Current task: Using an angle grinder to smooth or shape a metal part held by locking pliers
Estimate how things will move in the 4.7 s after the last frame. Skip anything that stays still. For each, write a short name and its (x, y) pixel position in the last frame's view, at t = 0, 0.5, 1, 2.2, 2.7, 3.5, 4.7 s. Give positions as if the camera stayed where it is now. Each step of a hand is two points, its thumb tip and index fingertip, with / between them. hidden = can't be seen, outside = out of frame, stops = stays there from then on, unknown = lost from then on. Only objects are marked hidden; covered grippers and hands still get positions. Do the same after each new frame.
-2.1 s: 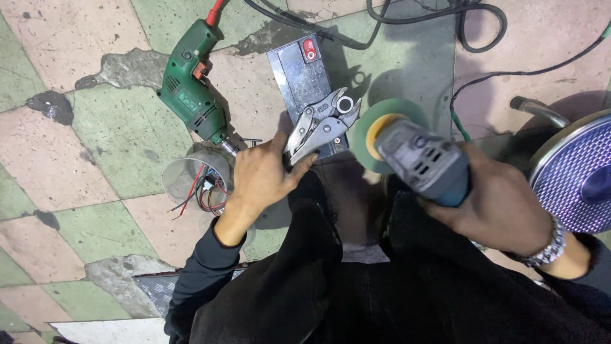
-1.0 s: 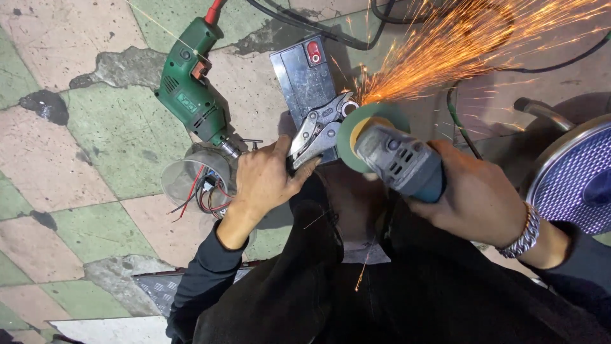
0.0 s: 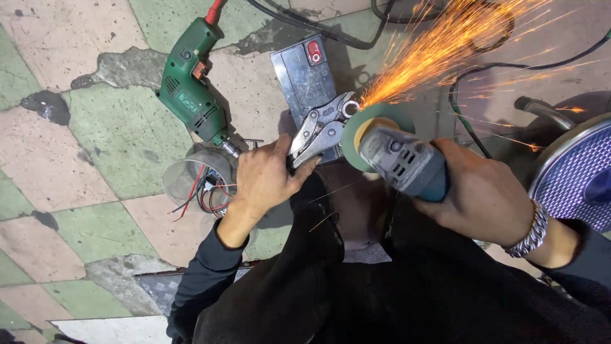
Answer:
angle grinder with green disc: (398, 156) (429, 123) (417, 130) (424, 121) (407, 167) (396, 168) (401, 163)
left hand: (314, 157)/(286, 151) (312, 157)/(283, 148) (312, 158)/(285, 151) (312, 159)/(289, 139) (313, 159)/(285, 152) stops
right hand: (421, 202)/(432, 148) (446, 168)/(472, 117) (436, 173)/(462, 115) (439, 162)/(467, 111) (435, 214)/(449, 149) (419, 214)/(430, 155) (425, 211)/(435, 150)

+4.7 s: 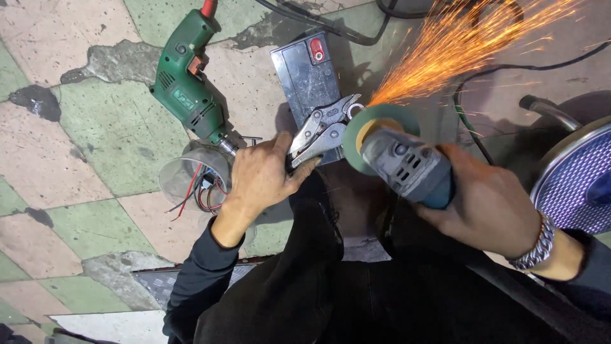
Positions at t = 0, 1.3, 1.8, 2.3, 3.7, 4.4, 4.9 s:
angle grinder with green disc: (402, 161) (415, 129) (416, 125) (416, 126) (418, 118) (422, 113) (413, 123)
left hand: (312, 157)/(282, 150) (312, 159)/(283, 150) (312, 158)/(284, 147) (312, 158)/(283, 150) (312, 156)/(283, 149) (308, 159)/(286, 138) (313, 156)/(282, 149)
right hand: (426, 210)/(437, 147) (434, 176)/(458, 114) (434, 170)/(460, 111) (435, 172)/(462, 108) (437, 166)/(464, 106) (438, 162)/(469, 99) (438, 170)/(460, 109)

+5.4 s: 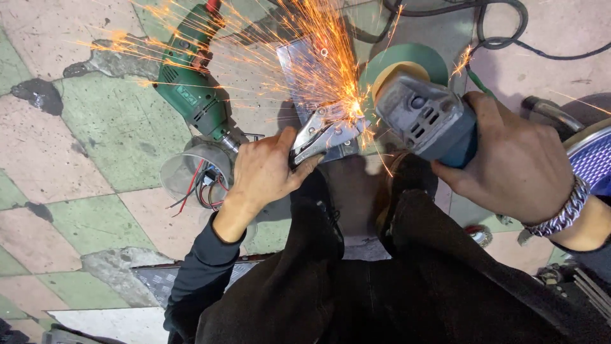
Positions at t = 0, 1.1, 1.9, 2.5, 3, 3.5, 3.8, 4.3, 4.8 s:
angle grinder with green disc: (422, 115) (417, 120) (436, 135) (416, 143) (417, 142) (419, 144) (416, 134) (416, 139) (430, 120)
right hand: (444, 160)/(473, 97) (443, 166)/(468, 105) (460, 174)/(485, 127) (449, 193)/(463, 130) (443, 190)/(461, 128) (444, 193)/(461, 131) (442, 184)/(462, 121) (441, 186)/(460, 122) (448, 167)/(476, 107)

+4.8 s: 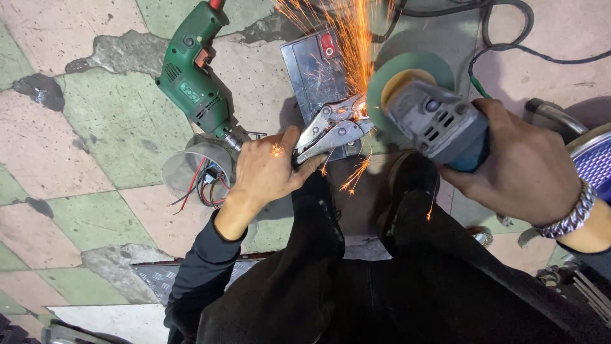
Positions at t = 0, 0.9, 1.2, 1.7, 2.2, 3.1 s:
angle grinder with green disc: (434, 118) (417, 126) (416, 124) (427, 113) (438, 117) (427, 121)
left hand: (319, 155)/(292, 142) (320, 155)/(288, 145) (316, 154)/(289, 145) (317, 154)/(291, 142) (315, 155)/(295, 130) (317, 154)/(289, 143)
right hand: (451, 166)/(480, 106) (442, 172)/(463, 112) (442, 170)/(463, 115) (449, 162)/(472, 101) (455, 163)/(489, 109) (447, 166)/(472, 108)

